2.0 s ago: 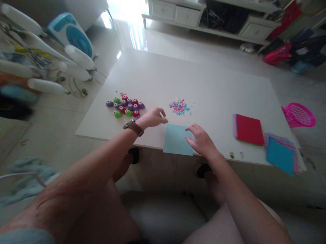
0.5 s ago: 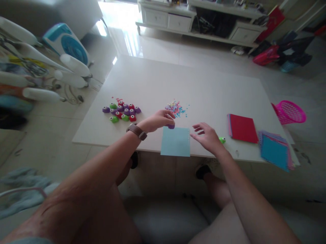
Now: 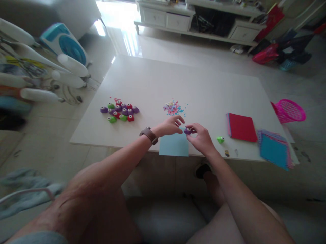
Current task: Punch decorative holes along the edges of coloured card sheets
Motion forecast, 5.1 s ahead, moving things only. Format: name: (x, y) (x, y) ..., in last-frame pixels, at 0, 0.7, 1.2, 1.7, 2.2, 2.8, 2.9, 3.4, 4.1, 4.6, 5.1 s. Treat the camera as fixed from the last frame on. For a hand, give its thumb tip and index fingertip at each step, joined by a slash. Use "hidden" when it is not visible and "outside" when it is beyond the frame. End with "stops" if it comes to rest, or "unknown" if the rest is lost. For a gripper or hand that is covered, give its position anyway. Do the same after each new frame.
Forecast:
light blue card sheet: (174, 142) (170, 144) (167, 143) stops
purple craft punch: (188, 131) (193, 136) (185, 141) (184, 141) (183, 142) (184, 143) (184, 143) (195, 139) (185, 142) (184, 142) (182, 143)
left hand: (182, 132)/(184, 124) (168, 139)/(168, 131) (164, 138)/(164, 130) stops
right hand: (188, 134)/(185, 129) (195, 139)/(190, 136) (187, 143)/(185, 142) (186, 142)/(184, 141) (187, 143)/(185, 142) (187, 145)/(185, 144) (186, 145)/(185, 144) (198, 141)/(196, 139) (187, 143)/(186, 142) stops

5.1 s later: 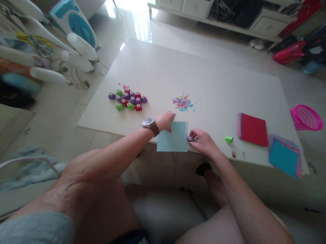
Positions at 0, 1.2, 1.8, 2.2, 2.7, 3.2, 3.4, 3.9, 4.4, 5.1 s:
purple craft punch: (190, 139) (188, 139) (188, 140) (186, 139) (185, 140) (187, 139) (192, 138) (201, 137) hidden hidden
left hand: (171, 133)/(172, 123) (171, 132)/(174, 122) (176, 140)/(176, 134) (176, 140)/(176, 134) (190, 139)/(177, 133) (184, 142)/(177, 135) (177, 141)/(177, 134) stops
right hand: (191, 141)/(191, 139) (189, 143)/(187, 139) (187, 141)/(189, 141) (185, 139)/(186, 139) (185, 140)/(190, 137) (187, 139)/(192, 139) (191, 140)/(193, 135) (199, 139)/(196, 137) (197, 133)/(193, 122) (219, 139)/(217, 140)

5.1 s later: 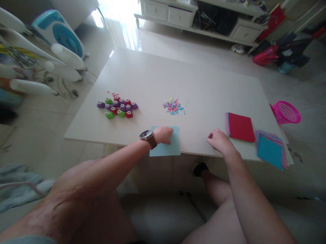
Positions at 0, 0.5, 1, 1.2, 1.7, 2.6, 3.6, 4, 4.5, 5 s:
red craft punch: (129, 114) (129, 114) hidden hidden hidden (179, 128) (183, 129) (184, 129) (184, 128) (184, 126)
left hand: (169, 144)/(169, 138) (172, 138)/(171, 134) (138, 117)/(138, 115) (136, 118)/(139, 117) (145, 123)/(146, 123) (179, 137)/(177, 129) (184, 138)/(181, 131) (185, 138)/(183, 131) (187, 136)/(183, 132) (186, 132)/(183, 129)
right hand: (211, 138)/(209, 140) (203, 137)/(206, 136) (194, 136)/(196, 133) (193, 136)/(195, 133) (187, 136)/(188, 133) (182, 136)/(180, 130) (182, 133)/(184, 133) (185, 133)/(185, 131) (187, 132)/(185, 129) (188, 131)/(183, 127)

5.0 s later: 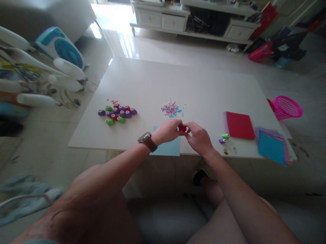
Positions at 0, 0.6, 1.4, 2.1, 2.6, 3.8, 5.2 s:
light blue card sheet: (167, 146) (167, 146) (166, 143) (163, 141) (164, 137) stops
red craft punch: (182, 128) (183, 130) (185, 134) (185, 137) (182, 135) (183, 135) (182, 142)
left hand: (184, 133)/(181, 131) (184, 133)/(183, 133) (167, 138)/(171, 129) (165, 129)/(169, 129) (165, 126)/(170, 123) (165, 124)/(170, 120) (164, 126)/(170, 123)
right hand: (186, 132)/(181, 129) (185, 133)/(184, 132) (186, 135)/(184, 136) (187, 139)/(185, 139) (183, 138)/(183, 138) (184, 137)/(185, 137) (183, 143)/(183, 144)

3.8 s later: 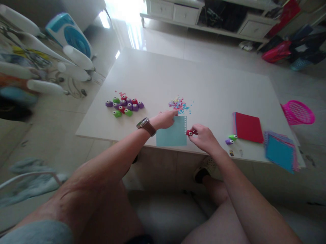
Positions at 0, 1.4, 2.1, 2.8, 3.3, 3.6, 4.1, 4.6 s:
light blue card sheet: (172, 131) (171, 134) (171, 142) (171, 141) (171, 142) (172, 143) (171, 143) (171, 140)
red craft punch: (190, 133) (188, 139) (187, 141) (185, 141) (184, 141) (185, 141) (190, 138) (198, 137)
left hand: (172, 120)/(178, 117) (171, 122)/(177, 120) (180, 142)/(177, 136) (179, 143)/(177, 136) (189, 141)/(178, 137) (188, 141)/(178, 136) (179, 147)/(178, 135) (177, 145)/(178, 136)
right hand: (190, 135)/(192, 135) (189, 141)/(189, 141) (188, 143)/(187, 143) (185, 141)/(184, 142) (184, 141)/(188, 140) (184, 142)/(189, 140) (190, 138)/(192, 138) (199, 139)/(196, 138)

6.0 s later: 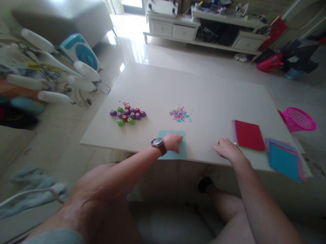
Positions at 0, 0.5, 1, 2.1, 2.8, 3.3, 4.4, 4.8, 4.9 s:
light blue card sheet: (172, 149) (172, 149) (172, 149) (172, 149) (170, 142) stops
red craft punch: (212, 145) (226, 145) stops
purple craft punch: (143, 114) (143, 114) hidden hidden (190, 139) (189, 142) (188, 144) stops
left hand: (178, 154)/(179, 144) (180, 135)/(180, 131) (150, 118)/(149, 115) (190, 134)/(186, 135) (174, 134)/(178, 128) (170, 141)/(174, 128) stops
right hand: (216, 147)/(217, 148) (198, 144)/(199, 142) (197, 147)/(197, 143) (182, 140)/(185, 132) (190, 143)/(188, 140) (187, 144)/(185, 140) (189, 146)/(186, 145) stops

